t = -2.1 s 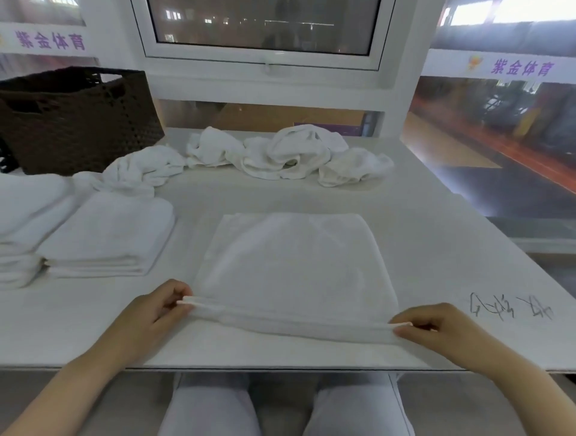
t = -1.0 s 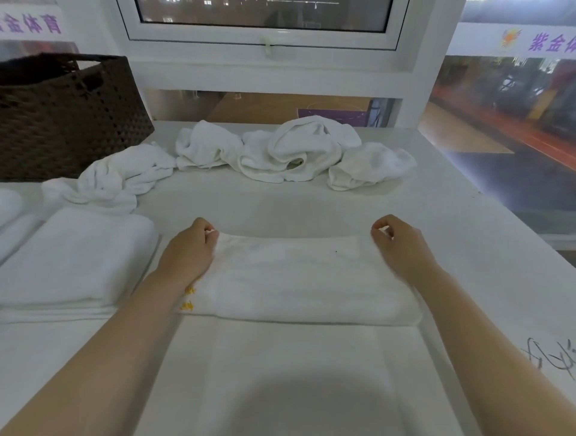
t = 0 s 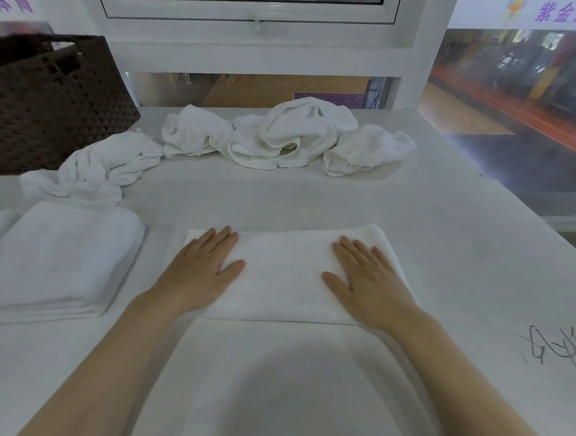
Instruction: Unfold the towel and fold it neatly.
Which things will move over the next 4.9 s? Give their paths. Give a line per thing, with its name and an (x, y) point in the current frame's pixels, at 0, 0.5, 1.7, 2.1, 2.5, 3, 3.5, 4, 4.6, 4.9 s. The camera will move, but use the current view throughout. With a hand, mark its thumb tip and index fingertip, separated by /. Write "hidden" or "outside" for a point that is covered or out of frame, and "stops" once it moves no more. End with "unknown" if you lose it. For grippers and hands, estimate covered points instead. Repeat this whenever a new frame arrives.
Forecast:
white towel with gold lettering: (292, 274) (296, 276) (238, 273) (232, 275) (231, 281) (229, 278) (237, 279) (242, 283) (194, 245) (46, 189)
left hand: (240, 259)/(235, 229) (221, 267)/(220, 239) (146, 249)/(181, 249) (169, 258)/(180, 241) (180, 277)/(185, 241) (178, 269)/(184, 244) (192, 304)/(194, 273) (218, 311)/(200, 276) (161, 281)/(145, 241) outside
right hand: (327, 272)/(337, 239) (378, 265)/(385, 243) (170, 298)/(152, 260) (170, 303)/(160, 279) (226, 247)/(221, 224) (216, 280)/(231, 244) (270, 275)/(276, 252) (283, 298)/(280, 267) (245, 265)/(233, 240) (84, 208)/(84, 177)

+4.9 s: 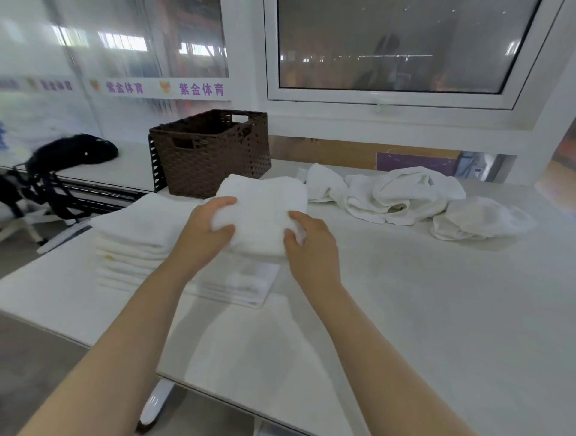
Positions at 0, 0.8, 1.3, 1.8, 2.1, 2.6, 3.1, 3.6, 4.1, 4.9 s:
white towel with gold lettering: (261, 214) (241, 244) (225, 244) stops
white towel with gold lettering: (252, 200) (252, 200) (252, 200) (252, 200) (257, 199) (300, 209) (356, 253) (379, 283) (417, 309) (434, 327)
left hand: (231, 227)/(237, 201) (243, 242)/(242, 223) (248, 225)/(246, 230) (261, 218)/(257, 210) (261, 223)/(258, 213) (318, 210)/(314, 214) (401, 257)/(388, 264) (408, 312)/(413, 291) (300, 282)/(303, 275) (357, 278)/(342, 294)
right hand: (289, 230)/(289, 211) (249, 261)/(253, 238) (295, 257)/(301, 237) (318, 254)/(324, 242) (323, 250)/(326, 238) (346, 243)/(345, 228) (421, 275)/(419, 260) (448, 332)/(436, 304) outside (551, 361)/(534, 337)

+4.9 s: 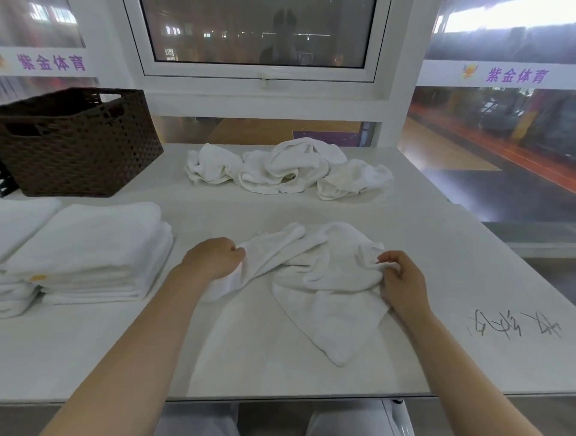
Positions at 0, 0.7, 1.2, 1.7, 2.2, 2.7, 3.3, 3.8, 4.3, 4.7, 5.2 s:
white towel with gold lettering: (315, 274) (315, 274) (328, 287) (294, 294) (285, 303) (282, 300) (280, 299) (287, 301) (291, 302) (317, 281) (303, 244)
left hand: (241, 247)/(229, 264) (211, 254)/(226, 248) (220, 252)/(214, 256) (262, 234)/(271, 205) (284, 279)/(293, 250) (290, 273)/(292, 267) (295, 278)/(299, 271) (286, 272)/(285, 278) (284, 272)/(286, 271) (281, 270)/(288, 266) (223, 200)/(220, 202)
right hand: (391, 277)/(378, 262) (410, 268)/(398, 259) (430, 261)/(427, 266) (341, 233)/(349, 249) (302, 271)/(301, 285) (303, 272)/(307, 276) (302, 276)/(296, 270) (337, 238)/(326, 228) (303, 247)/(311, 249) (353, 208)/(360, 214) (409, 177)/(410, 169)

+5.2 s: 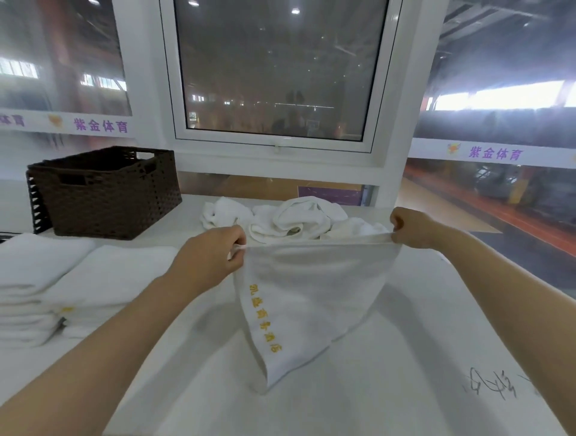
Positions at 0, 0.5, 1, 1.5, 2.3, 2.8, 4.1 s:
white towel with gold lettering: (306, 292) (293, 240) (290, 225) (287, 253) (268, 262) (237, 254) (276, 254)
left hand: (240, 248)/(237, 250) (205, 147)/(211, 152) (199, 146)/(209, 153) (206, 149)/(231, 153) (277, 173)/(264, 185) (226, 153)/(225, 163) (201, 199)/(209, 196)
right hand: (399, 236)/(400, 230) (386, 198)/(402, 202) (396, 161)/(418, 178) (357, 147)/(356, 150) (308, 278)/(315, 286) (330, 313)/(326, 316) (364, 191)/(353, 191)

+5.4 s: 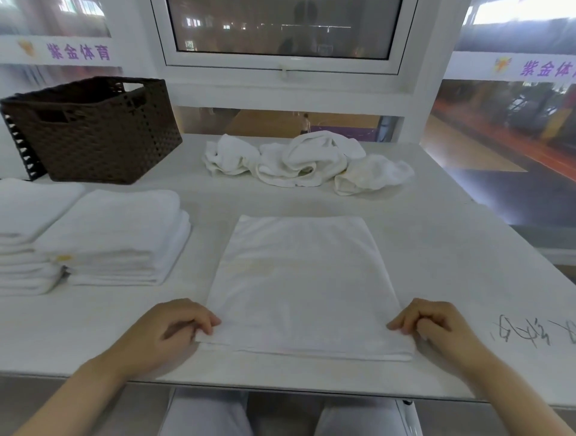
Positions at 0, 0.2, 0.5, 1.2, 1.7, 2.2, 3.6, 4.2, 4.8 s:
white towel with gold lettering: (304, 283) (304, 287) (304, 287) (303, 289) (304, 279) (306, 268) (301, 293) stops
left hand: (196, 330)/(212, 333) (206, 281)/(218, 289) (235, 234)/(232, 223) (250, 219)/(249, 219) (252, 213)/(245, 219) (247, 202)/(252, 200) (207, 323)/(216, 323) (282, 279)/(276, 252) (267, 281)/(238, 247)
right hand: (422, 328)/(406, 335) (417, 302)/(401, 310) (378, 238)/(372, 231) (362, 222)/(361, 222) (362, 216)/(365, 221) (361, 205)/(359, 199) (396, 340)/(394, 336) (286, 278)/(285, 254) (338, 277)/(362, 254)

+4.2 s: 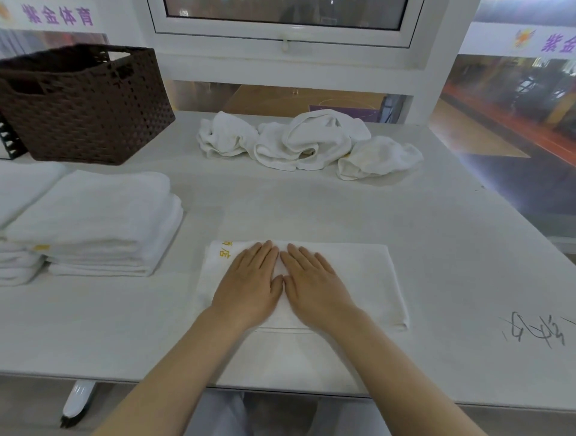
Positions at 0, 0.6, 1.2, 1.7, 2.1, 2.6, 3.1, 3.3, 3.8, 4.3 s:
white towel with gold lettering: (304, 284) (302, 285) (310, 289) (260, 279) (248, 278) (254, 281) (258, 287) (255, 286) (261, 287) (261, 303)
left hand: (281, 273)/(275, 242) (265, 274)/(234, 236) (243, 285)/(243, 253) (216, 248)/(234, 245) (187, 244)/(205, 239) (215, 281)/(204, 234) (216, 275)/(210, 244) (212, 268)/(210, 223) (251, 262)/(246, 234) (229, 281)/(247, 257)
right hand: (285, 271)/(284, 244) (341, 270)/(367, 244) (383, 283)/(407, 294) (271, 213)/(284, 216) (196, 271)/(201, 277) (258, 231)/(268, 248) (263, 227)/(273, 244) (274, 221)/(271, 218) (263, 260)/(282, 235) (280, 275)/(280, 251)

